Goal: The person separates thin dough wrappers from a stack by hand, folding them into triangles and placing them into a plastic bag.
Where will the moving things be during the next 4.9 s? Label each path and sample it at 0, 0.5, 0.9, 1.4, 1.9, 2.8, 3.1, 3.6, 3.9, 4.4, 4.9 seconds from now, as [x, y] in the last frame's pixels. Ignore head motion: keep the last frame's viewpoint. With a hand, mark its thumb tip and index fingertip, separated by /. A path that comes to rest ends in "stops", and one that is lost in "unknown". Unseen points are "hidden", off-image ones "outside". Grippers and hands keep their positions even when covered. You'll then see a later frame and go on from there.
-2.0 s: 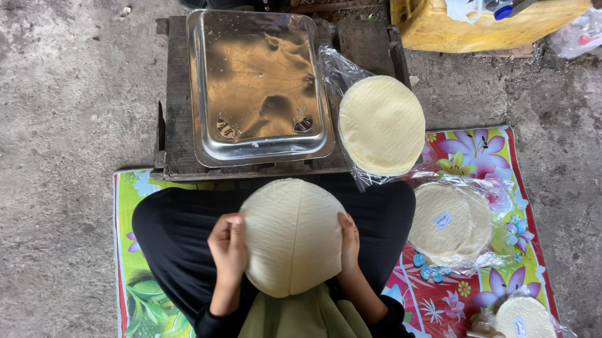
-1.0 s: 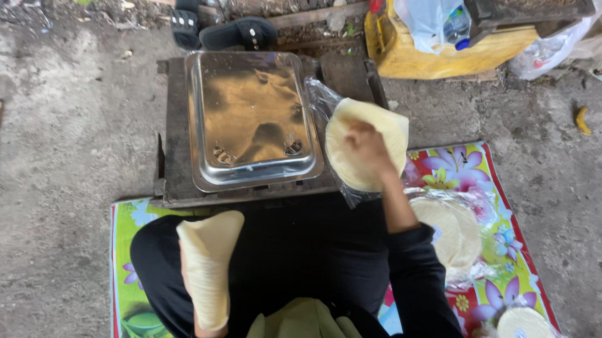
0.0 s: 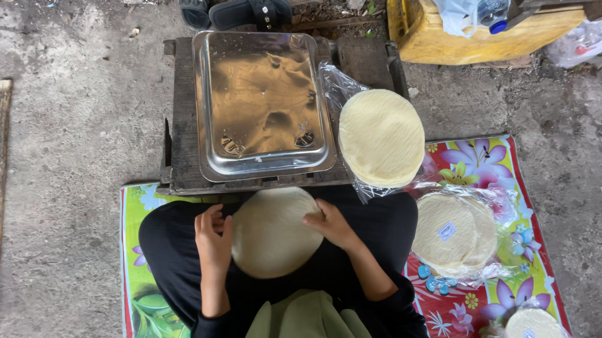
thin round dough wrapper: hidden hidden hidden hidden [298, 234] [303, 238] [307, 233] [333, 238] [329, 239] [375, 229] [389, 128]
thin round dough wrapper: [277, 232] [271, 230] [268, 230] [269, 230] [270, 235] [274, 236] [278, 236] [287, 241] [258, 241] [150, 281] [204, 255]
left hand: [228, 217]/[219, 206] [304, 231]/[294, 222] [300, 228]/[295, 222] [298, 236]/[299, 233] [284, 237]/[282, 235] [284, 233]/[284, 232] [270, 231]/[280, 226] [251, 232]/[265, 235] [209, 231]/[222, 222] [152, 246]/[161, 227] [184, 251]/[175, 239]
right hand: [304, 221]/[304, 214] [312, 224]/[301, 216] [301, 231]/[294, 219] [301, 236]/[303, 233] [315, 224]/[312, 229] [317, 222]/[315, 223] [320, 217]/[318, 225] [353, 220]/[350, 226] [367, 218]/[365, 223] [437, 206]/[423, 195] [366, 123]/[366, 113]

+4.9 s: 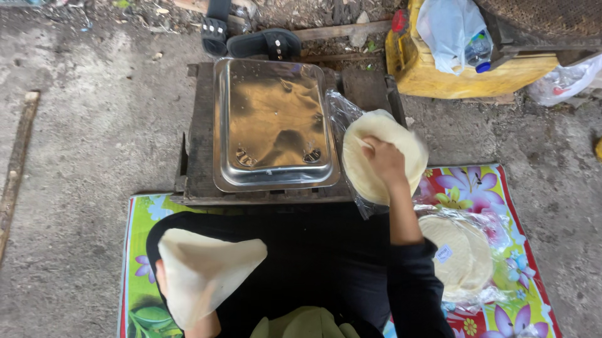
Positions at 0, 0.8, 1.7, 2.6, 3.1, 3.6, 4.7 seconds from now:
thin round dough wrapper: [205, 270] [312, 270] [421, 111] [381, 150] hidden hidden hidden
left hand: [187, 265]/[178, 254] [294, 282]/[289, 285] [399, 105]/[398, 102] [364, 171]/[359, 161] [347, 142]/[335, 138] [353, 144]/[338, 132] [382, 149]/[371, 143]
right hand: [365, 148]/[365, 139] [332, 273]/[319, 225] [456, 123]/[464, 117] [430, 175]/[427, 164] [400, 159]/[408, 167] [397, 158]/[407, 152] [394, 161]/[393, 148]

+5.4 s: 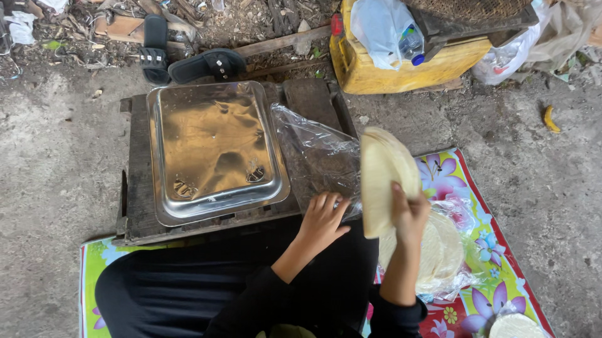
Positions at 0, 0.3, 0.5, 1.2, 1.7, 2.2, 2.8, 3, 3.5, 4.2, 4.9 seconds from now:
stack of round dough wrappers: [386, 181] [394, 226] [385, 251] [345, 212] [337, 220] [340, 216] [330, 212] [319, 223] [314, 219] [333, 185] [334, 163]
clear plastic bag: [322, 160] [322, 160] [326, 164] [346, 203] [335, 222] [334, 225] [340, 242] [329, 240] [333, 220] [338, 196] [340, 181]
left hand: [346, 228]/[345, 203] [334, 211]/[330, 205] [333, 201]/[331, 199] [380, 294]/[388, 292] [314, 227]/[314, 222] [289, 223]/[294, 232] [289, 216]/[289, 207] [310, 174]/[304, 164] [341, 152]/[342, 148] [298, 188]/[277, 174] [299, 164]/[294, 153]
right hand: [397, 186]/[396, 184] [410, 231]/[410, 221] [400, 255]/[402, 239] [354, 213]/[354, 206] [347, 221]/[353, 208] [354, 221]/[356, 213] [347, 236]/[351, 238] [343, 246]/[342, 245] [339, 249]/[340, 234] [347, 201]/[348, 186] [343, 180]/[347, 175]

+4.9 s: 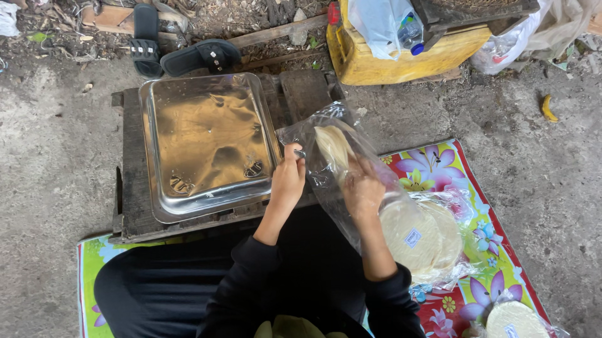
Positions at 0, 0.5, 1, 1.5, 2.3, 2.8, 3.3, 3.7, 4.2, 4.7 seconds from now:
stack of round dough wrappers: [339, 160] [328, 149] [316, 157] [330, 151] [336, 161] [335, 160] [331, 151] [328, 142] [325, 139] [328, 153]
clear plastic bag: [344, 177] [335, 166] [328, 167] [333, 168] [339, 170] [334, 174] [331, 163] [330, 156] [330, 163] [333, 167]
left hand: [301, 159]/[296, 148] [382, 251]/[376, 218] [377, 216]/[370, 191] [358, 249]/[361, 244] [338, 230]/[340, 224] [331, 234]/[317, 225] [332, 223]/[333, 219] [335, 215]/[338, 223] [330, 223]/[332, 236] [322, 218]/[331, 211]
right hand: [347, 175]/[351, 170] [339, 163]/[338, 147] [326, 180]/[322, 166] [347, 161]/[345, 145] [360, 159]/[365, 139] [328, 210]/[325, 183] [325, 187]/[315, 165] [325, 175]/[310, 155] [316, 171]/[307, 148] [344, 242]/[344, 225]

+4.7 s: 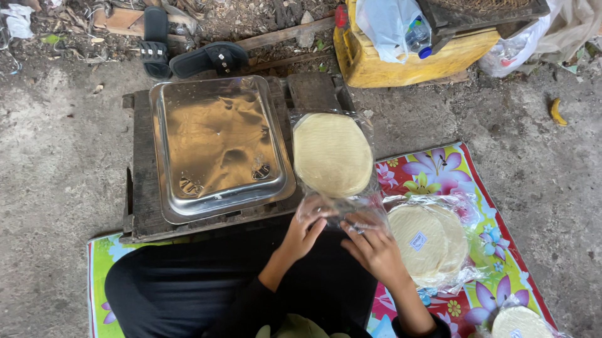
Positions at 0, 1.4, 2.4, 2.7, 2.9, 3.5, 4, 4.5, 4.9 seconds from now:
stack of round dough wrappers: [332, 155] [333, 162] outside stops
clear plastic bag: [337, 169] [332, 161] outside stops
labelled plastic pack of dough wrappers: [418, 240] [418, 240] [418, 240] [423, 247] [409, 237] [411, 241] [343, 260] [322, 252] [306, 272]
left hand: [326, 220]/[335, 213] [333, 183]/[329, 173] [323, 241]/[329, 227] [320, 242]/[325, 230] [320, 246]/[326, 233] [319, 255]/[323, 241] [301, 256]/[295, 265] [299, 270]/[308, 277] [270, 264]/[265, 250]
right hand: [348, 243]/[348, 226] [361, 185]/[353, 166] [524, 300]/[531, 300] [434, 239]/[468, 243] [415, 237]/[462, 246] [416, 257]/[422, 252] [379, 243]/[386, 226] [332, 295]/[327, 276] [355, 248]/[354, 243]

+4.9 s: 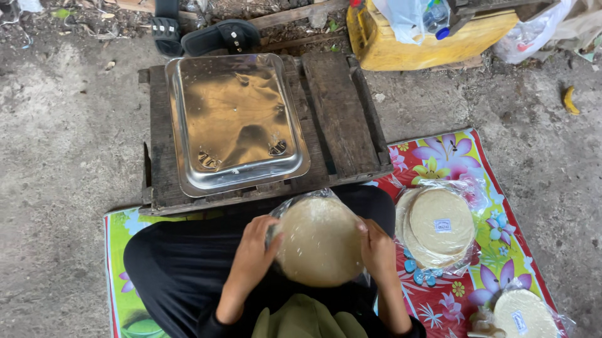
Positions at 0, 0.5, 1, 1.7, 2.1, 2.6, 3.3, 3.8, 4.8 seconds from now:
labelled plastic pack of dough wrappers: [320, 240] [341, 237] [348, 245] [341, 236] [328, 243] [321, 246] [319, 241] [312, 236] [300, 251]
left hand: [280, 236]/[274, 223] [289, 230]/[287, 214] [296, 242]/[298, 238] [304, 273]/[313, 271] [293, 249]/[293, 224] [295, 254]/[293, 238] [289, 258]/[294, 246] [273, 244]/[278, 241] [277, 268]/[281, 244]
right hand: [363, 223]/[360, 219] [398, 231]/[382, 229] [408, 222]/[372, 209] [391, 226]/[382, 237] [384, 252]/[378, 262] [381, 242]/[369, 237] [396, 215]/[385, 224] [404, 211]/[393, 217] [345, 208]/[343, 203]

